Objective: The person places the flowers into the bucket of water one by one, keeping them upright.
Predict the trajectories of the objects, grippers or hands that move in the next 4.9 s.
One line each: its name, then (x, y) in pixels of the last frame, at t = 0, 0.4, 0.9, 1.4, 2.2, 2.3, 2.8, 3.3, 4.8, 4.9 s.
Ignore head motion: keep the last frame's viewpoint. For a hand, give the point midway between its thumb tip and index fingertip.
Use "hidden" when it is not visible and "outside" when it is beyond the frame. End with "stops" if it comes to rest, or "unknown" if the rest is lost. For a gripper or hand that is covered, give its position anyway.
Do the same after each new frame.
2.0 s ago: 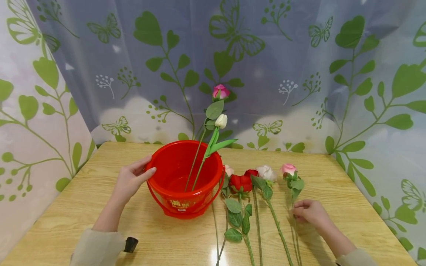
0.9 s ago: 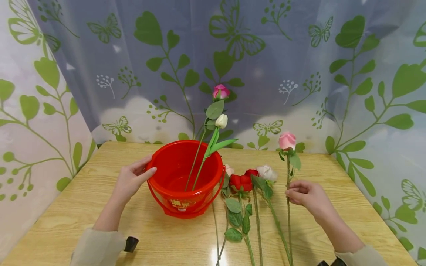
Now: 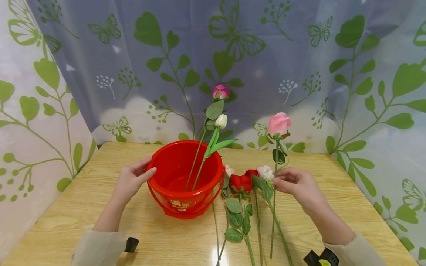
light pink rose: (279, 124) (277, 119) (280, 102) (309, 71) (269, 85) (262, 89) (239, 107) (233, 116) (240, 126) (240, 126)
right hand: (271, 175) (264, 172) (259, 158) (265, 135) (235, 136) (231, 139) (219, 153) (217, 158) (226, 159) (226, 160)

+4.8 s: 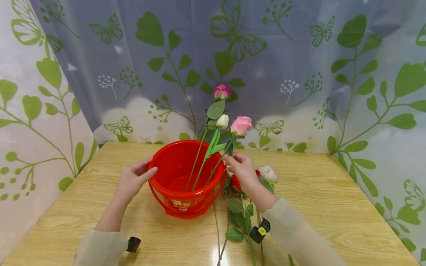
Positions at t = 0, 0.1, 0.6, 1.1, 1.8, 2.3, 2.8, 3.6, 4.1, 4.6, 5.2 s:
right hand: (227, 159) (227, 159) (222, 159) (224, 162) (242, 177) (255, 187) (266, 195) (272, 207) (270, 209) (270, 210) (273, 206)

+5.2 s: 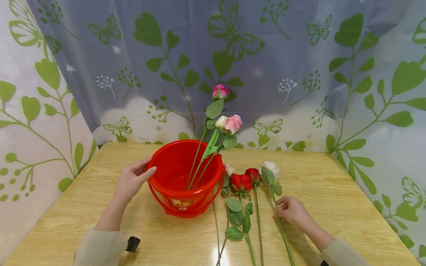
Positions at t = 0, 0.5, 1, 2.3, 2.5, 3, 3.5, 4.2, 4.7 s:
white rose: (270, 169) (272, 156) (276, 140) (272, 97) (267, 88) (270, 59) (299, 29) (260, 73) (226, 97)
right hand: (273, 205) (274, 197) (276, 185) (263, 158) (258, 152) (253, 134) (255, 114) (228, 133) (212, 151)

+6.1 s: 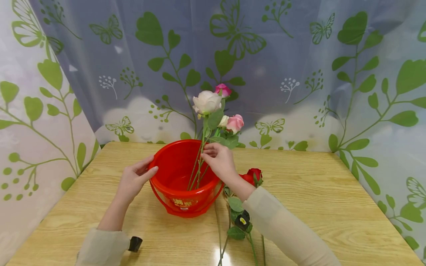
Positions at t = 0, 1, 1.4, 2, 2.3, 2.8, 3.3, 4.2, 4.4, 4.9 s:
right hand: (203, 151) (214, 156) (223, 163) (238, 173) (243, 179) (251, 186) (255, 194) (258, 200) stops

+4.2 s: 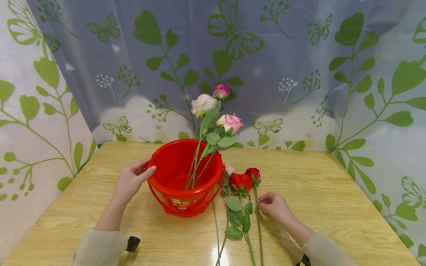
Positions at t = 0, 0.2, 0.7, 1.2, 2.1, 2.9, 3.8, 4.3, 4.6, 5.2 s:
red rose with bare stem: (252, 174) (252, 174) (252, 174) (253, 175) (261, 161) (271, 139) (279, 113) (294, 98) (322, 90) (340, 94)
right hand: (256, 200) (255, 200) (254, 199) (254, 200) (260, 189) (263, 176) (259, 159) (263, 147) (273, 135) (276, 126)

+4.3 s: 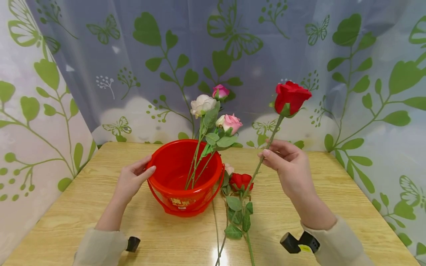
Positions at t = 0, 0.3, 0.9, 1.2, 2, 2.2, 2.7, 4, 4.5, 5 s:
red rose with bare stem: (292, 98) (319, 90) (337, 94) (313, 99) (255, 113) (249, 116) (241, 125) (242, 132) stops
right hand: (262, 147) (271, 135) (275, 126) (260, 131) (228, 148) (224, 150) (219, 156) (224, 158) (229, 168) (235, 184)

